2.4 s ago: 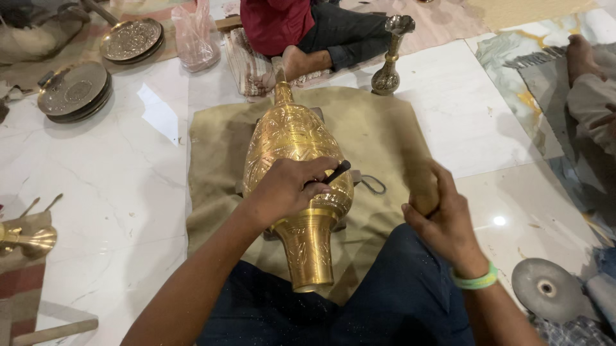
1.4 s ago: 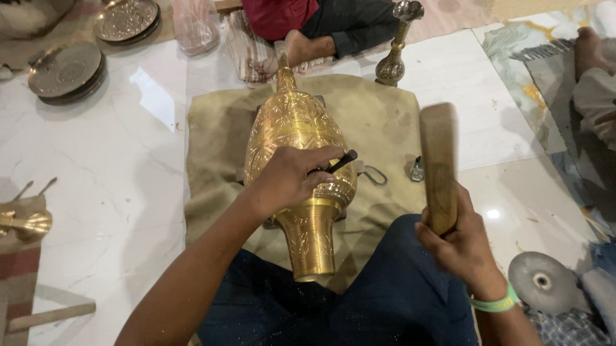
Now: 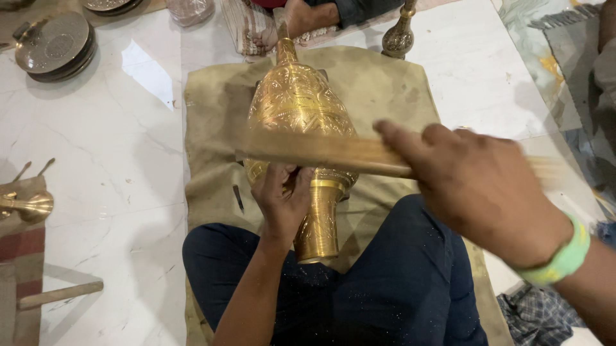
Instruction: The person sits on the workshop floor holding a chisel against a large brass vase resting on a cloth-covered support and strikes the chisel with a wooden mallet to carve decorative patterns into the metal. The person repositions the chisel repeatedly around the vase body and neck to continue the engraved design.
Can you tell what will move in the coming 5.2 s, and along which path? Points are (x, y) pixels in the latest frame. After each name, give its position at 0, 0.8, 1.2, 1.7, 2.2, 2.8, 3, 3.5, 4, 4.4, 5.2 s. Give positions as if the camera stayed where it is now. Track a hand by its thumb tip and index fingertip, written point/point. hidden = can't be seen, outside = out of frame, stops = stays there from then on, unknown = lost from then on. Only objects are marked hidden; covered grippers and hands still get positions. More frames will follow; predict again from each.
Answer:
wooden mallet stick: (385, 157) (372, 159) (425, 181) (394, 118) (353, 115) (391, 75) (391, 83) (417, 166) (364, 126) (389, 147) (383, 157)
dark metal chisel: (290, 182) (290, 181) (297, 167) (308, 145) (314, 142) (318, 140) (319, 141) (282, 142) (293, 157) (296, 160) (289, 175)
left hand: (310, 164)/(298, 155) (310, 166)/(299, 159) (313, 164)/(306, 151) (318, 157)/(307, 131) (320, 155)/(312, 132) (321, 154)/(314, 131) (323, 154)/(317, 130) (300, 156)/(282, 134) (307, 163)/(290, 148) (308, 164)/(294, 150) (309, 164)/(301, 151)
right hand: (400, 164)/(373, 118) (420, 194)/(402, 128) (442, 205)/(427, 152) (413, 176)/(422, 130) (402, 156)/(391, 99) (395, 153)/(403, 84) (397, 163)/(400, 95) (405, 210)/(422, 180) (404, 177)/(409, 121) (405, 160)/(374, 115) (405, 164)/(377, 121)

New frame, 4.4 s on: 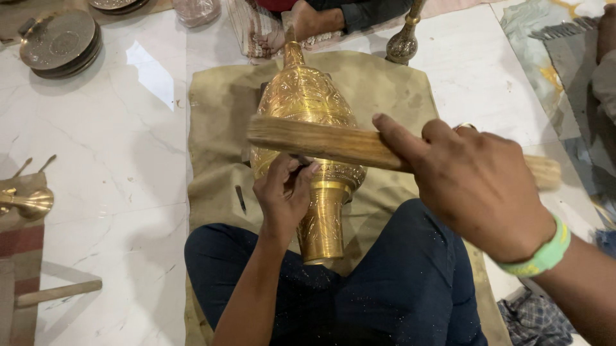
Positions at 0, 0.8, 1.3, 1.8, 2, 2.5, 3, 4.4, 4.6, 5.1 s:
wooden mallet stick: (395, 151) (389, 160) (356, 140) (376, 141) (382, 145) (350, 87) (387, 156) (334, 142) (317, 137) (327, 135)
dark metal chisel: (300, 161) (294, 176) (289, 159) (295, 164) (295, 172) (300, 158) (295, 176) stops
right hand: (410, 164)/(381, 119) (410, 168)/(384, 125) (415, 169)/(401, 120) (398, 149)/(364, 111) (397, 145)/(370, 114) (393, 154)/(377, 101) (409, 159)/(383, 126) (372, 154)/(346, 106) (392, 154)/(350, 99) (400, 143)/(373, 106)

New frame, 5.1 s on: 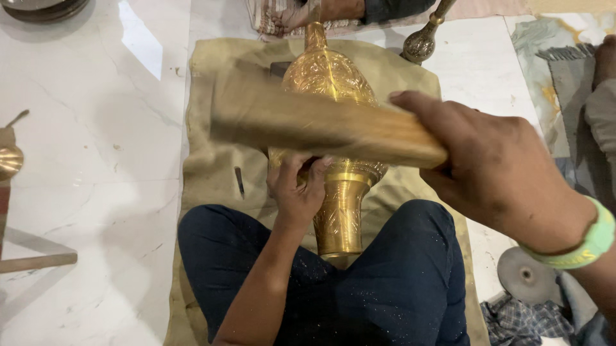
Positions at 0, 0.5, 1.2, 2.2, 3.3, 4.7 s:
wooden mallet stick: (351, 127) (412, 158) (320, 98) (329, 127) (419, 179) (460, 98)
dark metal chisel: (307, 166) (308, 166) (297, 149) (300, 166) (339, 135) (345, 135)
left hand: (327, 157)/(314, 153) (328, 160)/(315, 149) (317, 157)/(297, 139) (319, 158)/(300, 155) (344, 153)/(335, 123) (342, 154)/(341, 125)
right hand: (427, 144)/(405, 103) (470, 175)/(449, 135) (412, 143)/(388, 99) (412, 153)/(382, 103) (393, 226)/(408, 207) (430, 171)/(440, 114)

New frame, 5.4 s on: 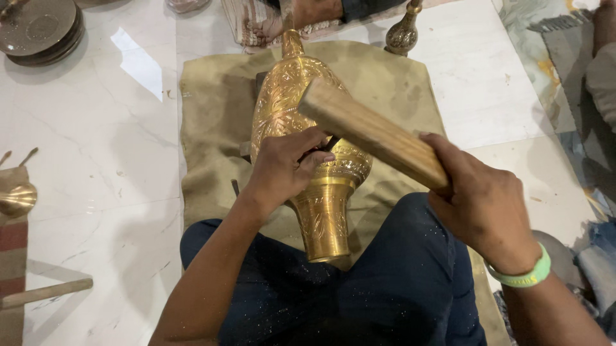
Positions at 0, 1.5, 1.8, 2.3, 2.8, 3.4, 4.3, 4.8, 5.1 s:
wooden mallet stick: (383, 137) (412, 89) (375, 121) (409, 146) (480, 96) (419, 94) (397, 152) (377, 134) (344, 88)
dark metal chisel: (329, 144) (331, 135) (331, 137) (331, 141) (319, 135) (322, 137) (315, 138) (300, 149) (304, 143)
left hand: (332, 156)/(327, 136) (328, 155)/(326, 125) (331, 156)/(327, 125) (334, 157)/(334, 127) (325, 157)/(314, 125) (322, 157)/(317, 127) (315, 155)/(315, 132) (313, 158)/(304, 134) (312, 159)/(304, 137)
right hand: (425, 190)/(431, 129) (418, 161)/(422, 101) (432, 169)/(429, 110) (462, 194)/(461, 135) (447, 164)/(468, 106) (421, 158)/(421, 104) (442, 200)/(438, 146) (403, 143)/(391, 104) (389, 142)/(387, 87)

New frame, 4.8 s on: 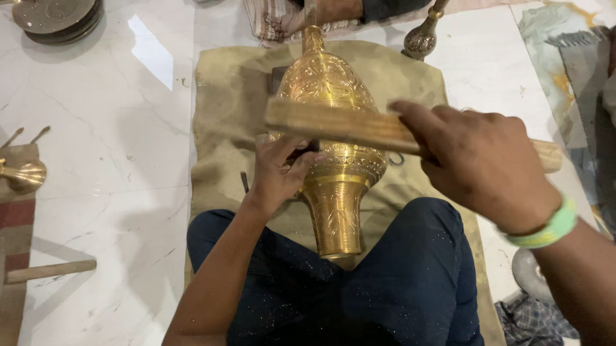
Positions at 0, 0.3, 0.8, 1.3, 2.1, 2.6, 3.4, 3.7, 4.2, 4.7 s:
wooden mallet stick: (399, 135) (377, 85) (445, 92) (389, 120) (425, 166) (456, 214) (472, 270) stops
dark metal chisel: (313, 146) (318, 140) (317, 141) (318, 143) (287, 158) (217, 165) hidden hidden hidden hidden
left hand: (325, 156)/(319, 131) (324, 157)/(318, 134) (325, 156)/(316, 135) (324, 160)/(320, 139) (309, 159)/(309, 153) (231, 174)/(217, 156) (283, 94)/(297, 96) (289, 74)/(317, 81) (291, 74)/(318, 87) (291, 71)/(317, 76)
right hand: (417, 147)/(409, 107) (406, 145)/(410, 89) (417, 157)/(430, 91) (437, 171)/(433, 115) (432, 194)/(425, 137) (445, 254)/(471, 234) (359, 224)/(331, 223) (368, 225)/(354, 213) (347, 245)/(353, 219) (352, 238)/(344, 212)

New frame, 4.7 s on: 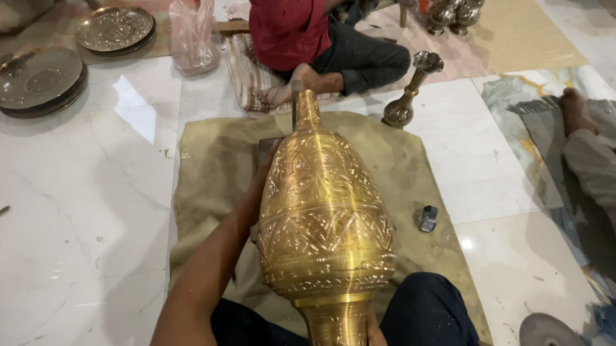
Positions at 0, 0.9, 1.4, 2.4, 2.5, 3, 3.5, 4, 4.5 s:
wooden mallet stick: outside outside outside (453, 268) (432, 280) outside hidden outside hidden
dark metal chisel: hidden hidden (216, 252) (279, 236) (278, 237) (279, 261) (280, 268) (282, 262) (278, 268)
left hand: (277, 141)/(303, 144) (248, 194)/(258, 193) (217, 241)/(219, 239) (301, 238)/(286, 232) (303, 241)/(286, 234) (297, 240)/(280, 239) (298, 241)/(288, 237) (299, 243)/(282, 244) (293, 244)/(279, 240)
right hand: (350, 319)/(338, 283) (374, 314)/(376, 278) (453, 320)/(476, 331) (435, 281)/(450, 253) (437, 275)/(446, 235) (392, 245)/(363, 211) (385, 255)/(319, 208) (395, 247)/(364, 199) (400, 267)/(346, 220)

